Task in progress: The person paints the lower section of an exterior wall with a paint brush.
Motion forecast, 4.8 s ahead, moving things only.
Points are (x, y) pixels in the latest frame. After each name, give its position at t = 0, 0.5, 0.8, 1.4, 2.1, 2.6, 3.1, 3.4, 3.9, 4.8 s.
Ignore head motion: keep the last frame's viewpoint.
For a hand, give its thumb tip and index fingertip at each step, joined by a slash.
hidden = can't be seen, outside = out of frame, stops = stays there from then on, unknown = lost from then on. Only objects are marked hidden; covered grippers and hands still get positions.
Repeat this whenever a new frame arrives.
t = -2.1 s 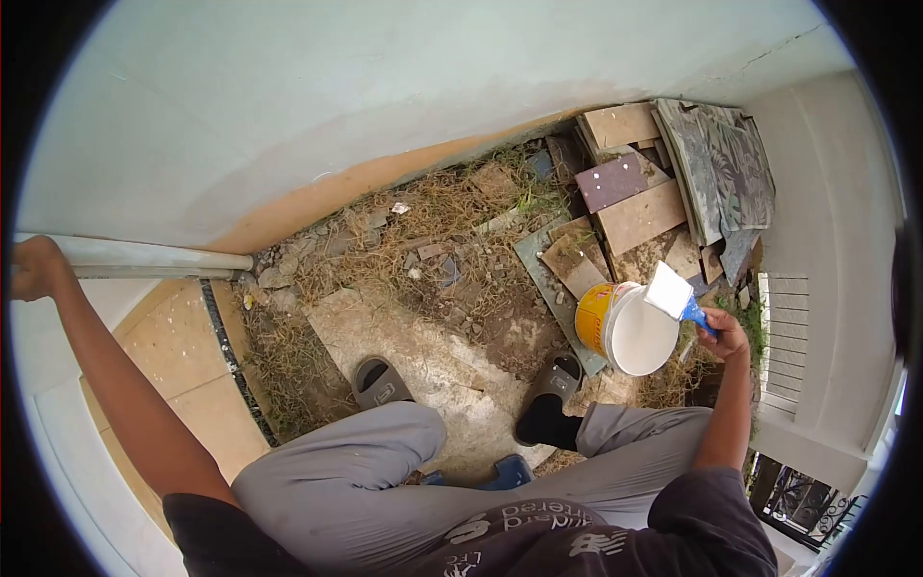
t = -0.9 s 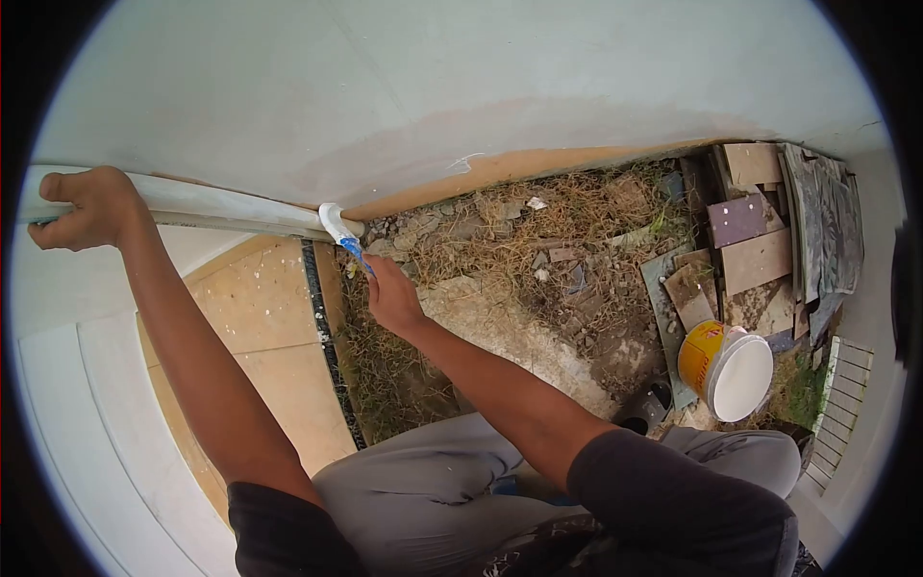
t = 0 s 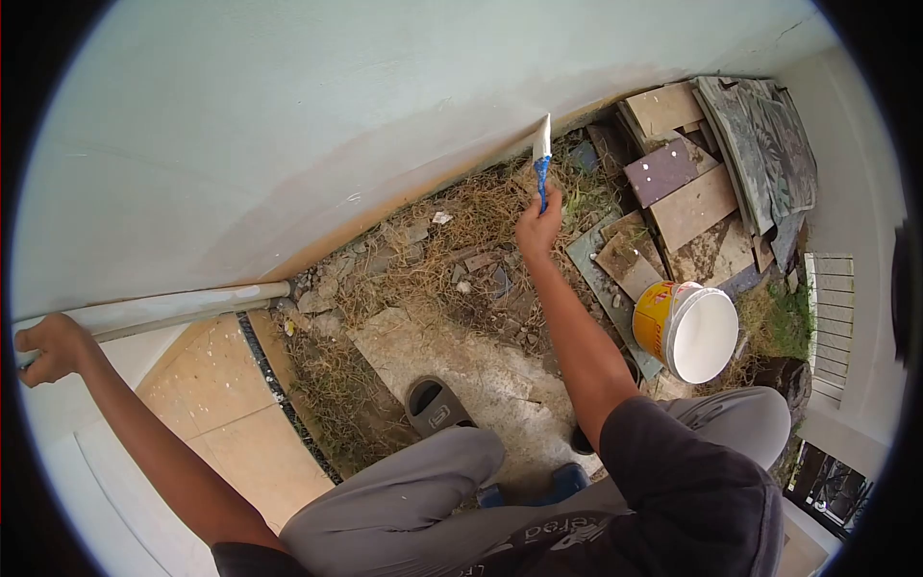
paint brush with blue handle: (542, 160) (284, 289) (459, 186) (275, 290) (554, 151) (303, 284) (438, 271) (613, 254) (615, 254) (608, 252)
right hand: (531, 196)/(537, 182) (332, 312)/(317, 292) (481, 224)/(479, 207) (309, 313)/(301, 298) (553, 188)/(560, 174) (339, 311)/(331, 292) (480, 302)/(468, 283) (643, 300)/(637, 279) (643, 300)/(639, 280) (634, 293)/(632, 273)

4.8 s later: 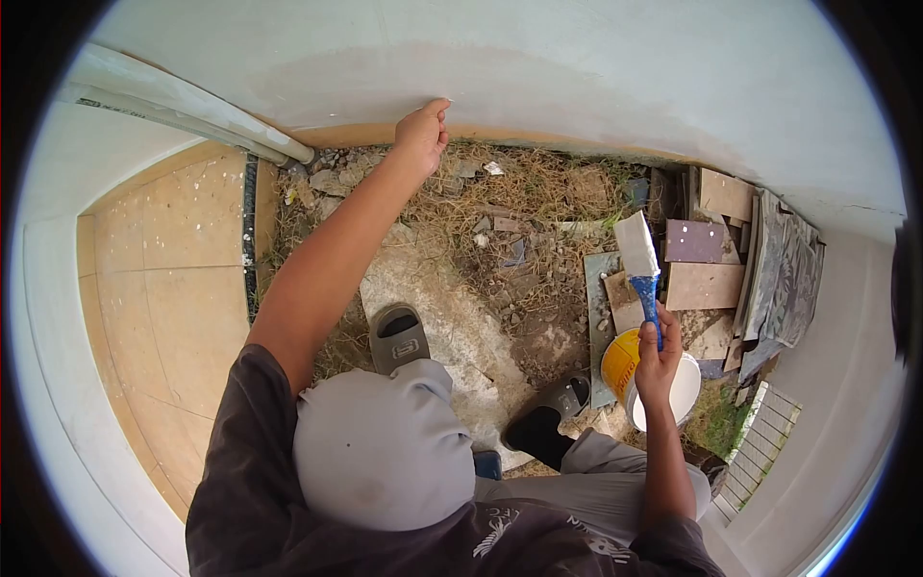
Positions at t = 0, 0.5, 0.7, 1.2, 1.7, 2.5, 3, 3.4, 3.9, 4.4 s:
paint brush with blue handle: (643, 277) (637, 277) (637, 280) (624, 284) (573, 274) (278, 154) (254, 114) (298, 140) (316, 150) (306, 140)
small white paint-covered strand: (450, 100) (442, 121) (411, 133) hidden hidden hidden hidden hidden hidden hidden
left hand: (448, 100)/(440, 108) (442, 122)/(438, 130) (414, 139)/(415, 145) (308, 252)/(288, 239) (129, 139)/(121, 143) (193, 204)/(187, 202) (210, 214)/(203, 213) (248, 206)/(237, 202) stops
right hand: (650, 322)/(652, 305) (645, 322)/(647, 306) (646, 324)/(647, 307) (632, 329)/(634, 312) (585, 314)/(581, 299) (316, 198)/(311, 170) (294, 147)/(287, 125) (332, 172)/(328, 150) (337, 174)/(338, 171) (342, 174)/(334, 148)

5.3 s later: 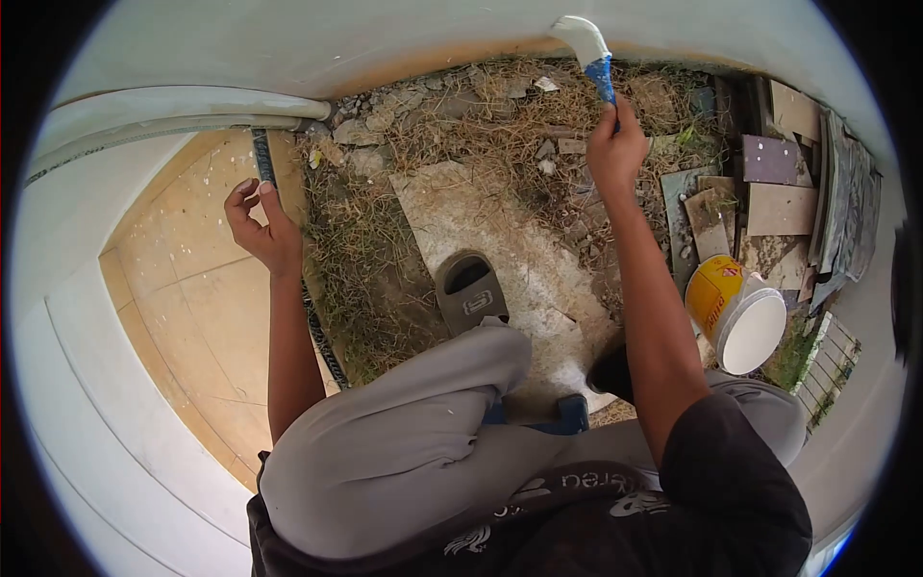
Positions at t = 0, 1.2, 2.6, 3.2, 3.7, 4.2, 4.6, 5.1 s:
paint brush with blue handle: (597, 66) (756, 333) (757, 363) (836, 256) (794, 95) (774, 102) (832, 127) (823, 120)
left hand: (266, 183)/(252, 180) (679, 547)/(733, 495) (640, 547)/(661, 485) (653, 539)/(668, 467) (676, 508)/(699, 440) (678, 480)/(702, 408) (679, 436)/(688, 374) (695, 414)/(684, 346)
right hand: (608, 107)/(611, 97) (770, 342)/(768, 343) (773, 379)/(767, 377) (838, 290)/(833, 274) (784, 122)/(789, 114) (770, 140)/(777, 128) (826, 147)/(827, 142) (818, 138)/(817, 134)

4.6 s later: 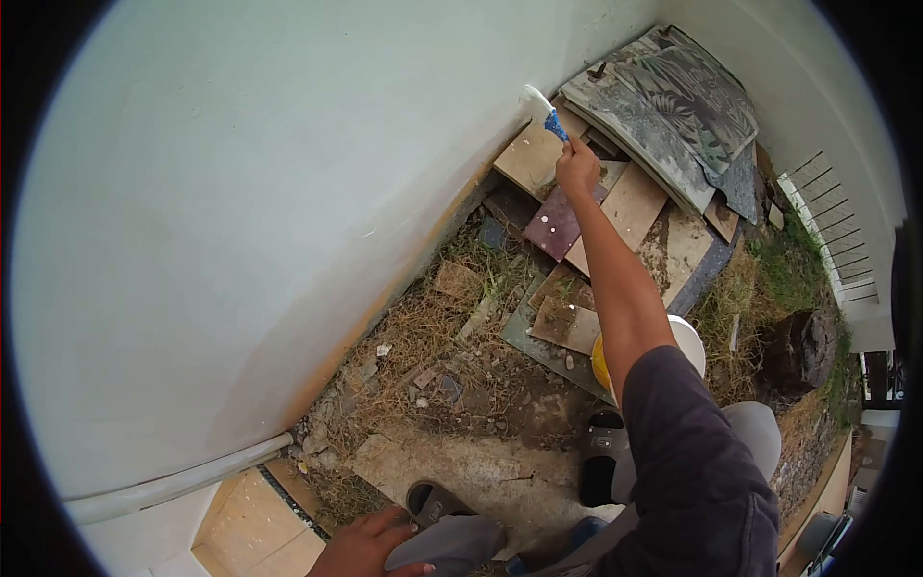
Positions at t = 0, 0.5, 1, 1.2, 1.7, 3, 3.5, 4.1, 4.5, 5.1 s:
paint brush with blue handle: (552, 118) (548, 122) (429, 254) (372, 331) (534, 152) (430, 260) (220, 465) (345, 314) (267, 395) (245, 433)
left hand: (425, 567)/(410, 534) (428, 553)/(405, 520) (454, 576)/(427, 536) outside/(424, 536) outside/(411, 538) outside/(394, 563) outside outside outside outside
right hand: (567, 144)/(566, 136) (559, 144)/(560, 140) (445, 292)/(442, 275) (417, 343)/(405, 327) (536, 186)/(538, 173) (444, 297)/(443, 279) (263, 480)/(244, 468) (378, 348)/(371, 330) (302, 428)/(290, 412) (288, 446)/(273, 434)

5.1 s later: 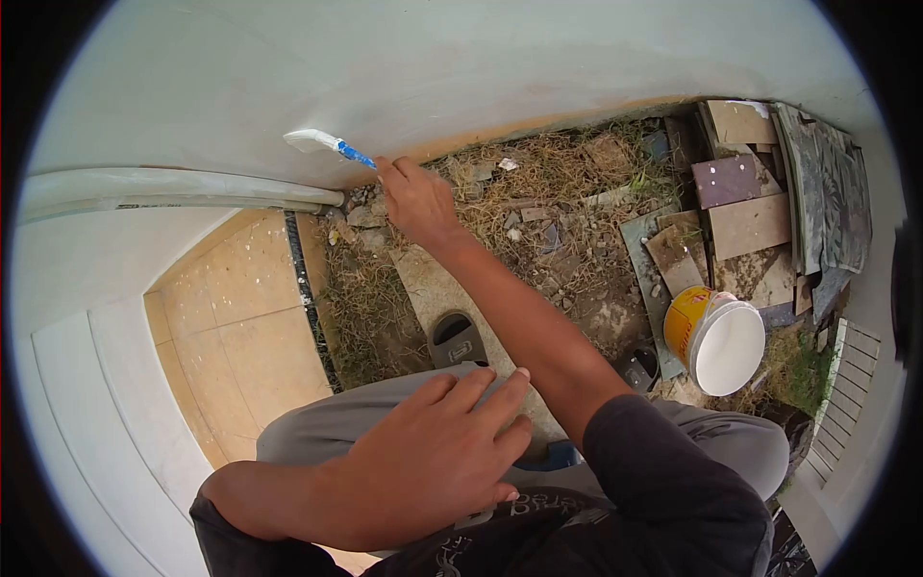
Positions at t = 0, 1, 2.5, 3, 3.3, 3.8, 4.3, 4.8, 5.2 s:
paint brush with blue handle: (342, 147) (364, 174) (312, 197) (422, 155) (588, 136) (800, 290) (723, 357) (758, 380) (758, 382)
left hand: (514, 493)/(514, 427) (541, 469)/(530, 405) (475, 434)/(469, 374) (489, 448)/(482, 385) (524, 481)/(517, 413) (622, 487)/(631, 435) (580, 280)/(515, 206) (405, 243)/(363, 207) (408, 280)/(359, 228)
right hand: (388, 188)/(380, 165) (417, 210)/(404, 184) (349, 224)/(338, 205) (458, 187)/(452, 169) (597, 171)/(600, 157) (818, 323)/(815, 310) (739, 362)/(740, 356) (781, 389)/(780, 380) (780, 390)/(779, 383)

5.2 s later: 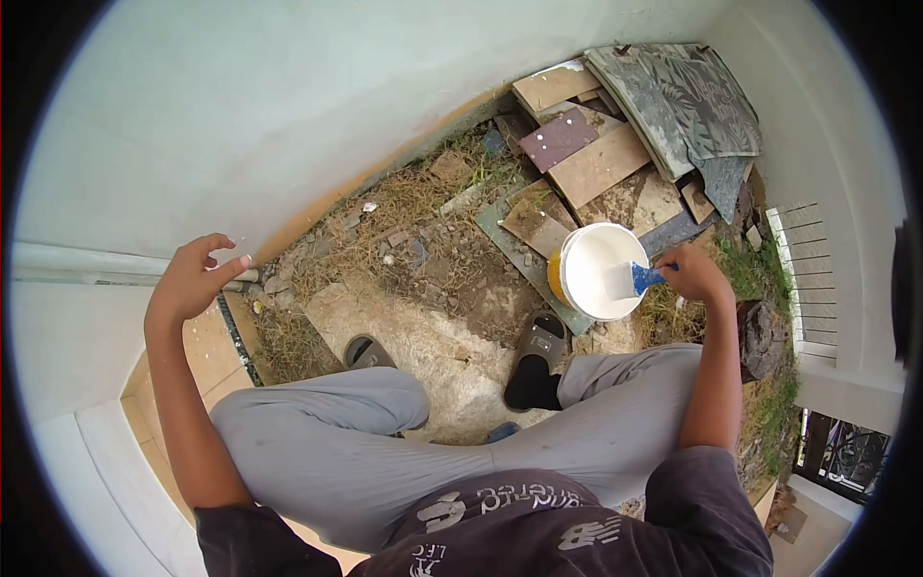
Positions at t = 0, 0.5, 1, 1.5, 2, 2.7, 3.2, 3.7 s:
paint brush with blue handle: (637, 278) (625, 264) (613, 280) (614, 281) (619, 284) (617, 286) (619, 283) (625, 271)
left hand: (246, 261)/(229, 249) (251, 276)/(233, 246) (220, 226)/(208, 211) (229, 216)/(214, 218) (229, 221)/(211, 223) (232, 222)/(211, 224) (234, 220)/(215, 221) (241, 218)/(225, 218)
right hand: (667, 273)/(664, 269) (651, 256)/(646, 256) (634, 267)/(632, 269) (634, 270)/(634, 268) (636, 269)/(634, 268) (636, 274)/(634, 272) (637, 273)/(635, 271) (659, 274)/(650, 269)

